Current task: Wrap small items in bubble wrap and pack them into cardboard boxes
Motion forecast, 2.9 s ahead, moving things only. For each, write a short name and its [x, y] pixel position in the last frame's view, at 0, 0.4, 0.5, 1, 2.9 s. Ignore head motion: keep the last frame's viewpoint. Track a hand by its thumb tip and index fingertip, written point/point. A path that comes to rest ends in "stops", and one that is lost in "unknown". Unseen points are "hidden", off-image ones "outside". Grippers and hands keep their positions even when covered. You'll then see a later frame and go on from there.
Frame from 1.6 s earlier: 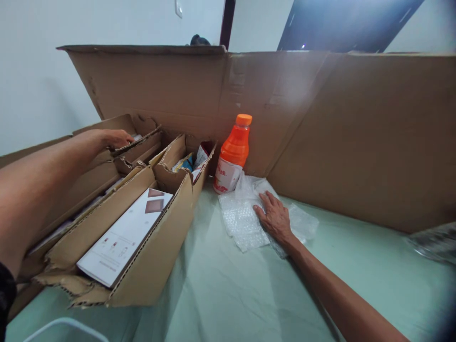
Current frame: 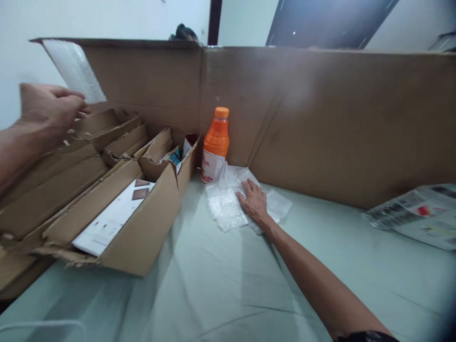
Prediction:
loosely rolled bubble wrap: [75, 71] [94, 125] [107, 160] hidden [299, 214]
cardboard box with white product carton: [118, 220] [118, 220] [118, 220] [118, 220] [139, 288]
right hand: [239, 192]/[241, 182] [246, 193]/[245, 184] [250, 208]/[245, 201] outside outside/[242, 298]

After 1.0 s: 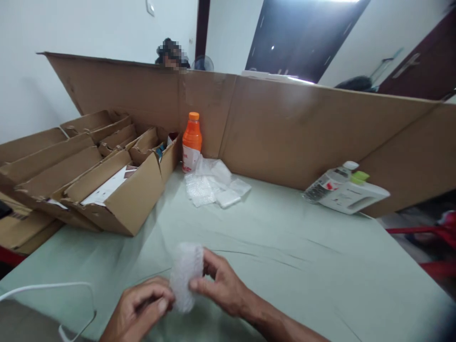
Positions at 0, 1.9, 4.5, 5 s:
loosely rolled bubble wrap: [186, 276] [237, 181] hidden hidden
cardboard box with white product carton: [118, 195] [133, 235] [207, 200] [208, 200]
small bubble wrap sheet: [229, 197] [229, 197] hidden [284, 210]
right hand: [191, 294]/[182, 270] [204, 270]/[201, 234] [237, 183]/[233, 180] [297, 200]/[290, 203]

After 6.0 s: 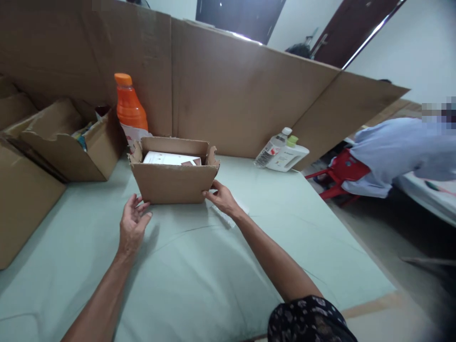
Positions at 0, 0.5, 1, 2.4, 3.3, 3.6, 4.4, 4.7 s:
small bubble wrap sheet: [235, 213] [229, 211] [220, 289] [200, 262] [199, 281] [200, 295] [209, 286] [226, 258]
left hand: [152, 211]/[137, 194] [146, 216]/[141, 205] [197, 288]/[187, 241] [184, 306]/[195, 287] [191, 301]/[193, 281] [185, 295]/[184, 277] [201, 284]/[190, 251] [195, 245]/[190, 223]
right hand: [204, 191]/[203, 181] [236, 208]/[232, 204] [243, 271]/[226, 248] [210, 276]/[209, 252] [207, 302]/[201, 291] [208, 311]/[204, 289] [219, 291]/[210, 280] [235, 259]/[228, 252]

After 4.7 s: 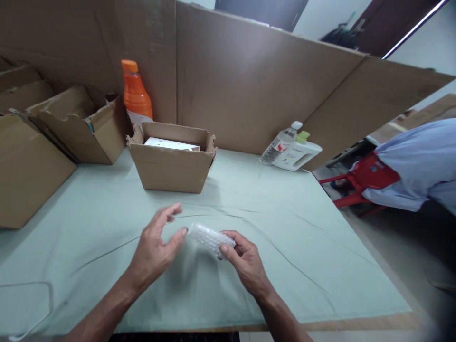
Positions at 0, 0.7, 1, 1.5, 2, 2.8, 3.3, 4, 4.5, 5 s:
cardboard box with white product carton: [173, 159] [168, 185] [163, 188] [154, 189] [166, 189] [179, 225] [172, 219] [297, 225] [346, 194] [335, 178]
small bubble wrap sheet: [211, 240] [230, 161] [206, 175] [199, 170] [199, 168] [220, 236] [218, 235] hidden hidden hidden
left hand: [182, 224]/[180, 204] [160, 201]/[168, 200] [156, 214]/[168, 212] [148, 222]/[157, 209] [143, 209]/[130, 189] [141, 242]/[133, 221] [144, 242]/[136, 227] [260, 212]/[253, 196] [250, 251]/[256, 239] [222, 263]/[232, 251]
right hand: [220, 243]/[216, 238] [243, 162]/[241, 148] [211, 165]/[211, 168] [210, 166]/[202, 166] [202, 198]/[203, 187] [214, 283]/[239, 229] [207, 280]/[234, 218] [299, 260]/[330, 246] [336, 215]/[382, 213] unknown

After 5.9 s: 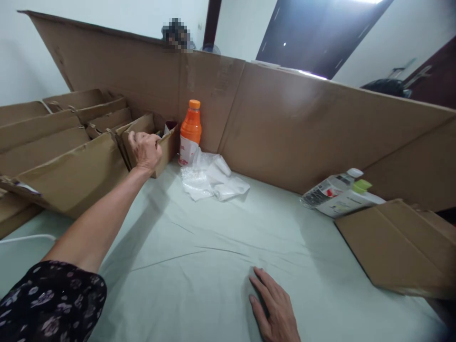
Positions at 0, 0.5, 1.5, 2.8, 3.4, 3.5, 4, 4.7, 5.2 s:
loosely rolled bubble wrap: [222, 165] [222, 165] [222, 165] [222, 165] [222, 165] [222, 165] [251, 155] [224, 164] [224, 164]
cardboard box with snack packets: [151, 144] [137, 191] [174, 229] [191, 222] hidden hidden hidden [201, 220] [190, 215]
long bubble wrap strip: [232, 189] [232, 189] [232, 189] [263, 205] [269, 221] [269, 221] [269, 221] [262, 218] [279, 212]
left hand: [159, 144]/[162, 140] [128, 211]/[134, 206] [148, 254]/[139, 236] [174, 237]/[166, 225] unknown
right hand: [254, 294]/[249, 275] [254, 295]/[249, 278] [216, 275]/[221, 243] [274, 215]/[266, 209] [268, 220]/[262, 207] [258, 196]/[254, 187] [258, 160]/[254, 158] [252, 230]/[254, 216] [299, 232]/[294, 225]

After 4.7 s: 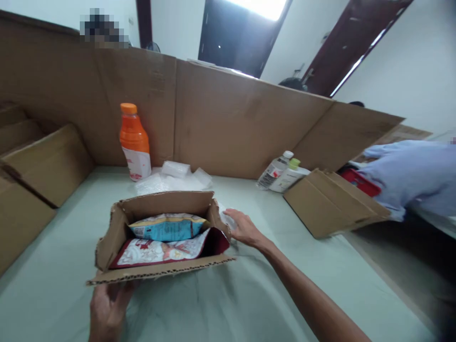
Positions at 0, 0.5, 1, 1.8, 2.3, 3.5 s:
cardboard box with snack packets: [164, 240] [150, 240] [153, 241] [173, 214] stops
long bubble wrap strip: [225, 217] [238, 206] [249, 215] [249, 215] [251, 217] outside
left hand: [131, 271]/[122, 262] [133, 272]/[121, 262] [128, 275]/[120, 272] [154, 252]/[139, 237] [156, 290]/[144, 270] outside/[195, 302]
right hand: [221, 229]/[220, 213] [258, 217]/[253, 211] [208, 284]/[206, 241] [209, 255]/[210, 224] [223, 210]/[220, 210] [237, 330]/[225, 303]

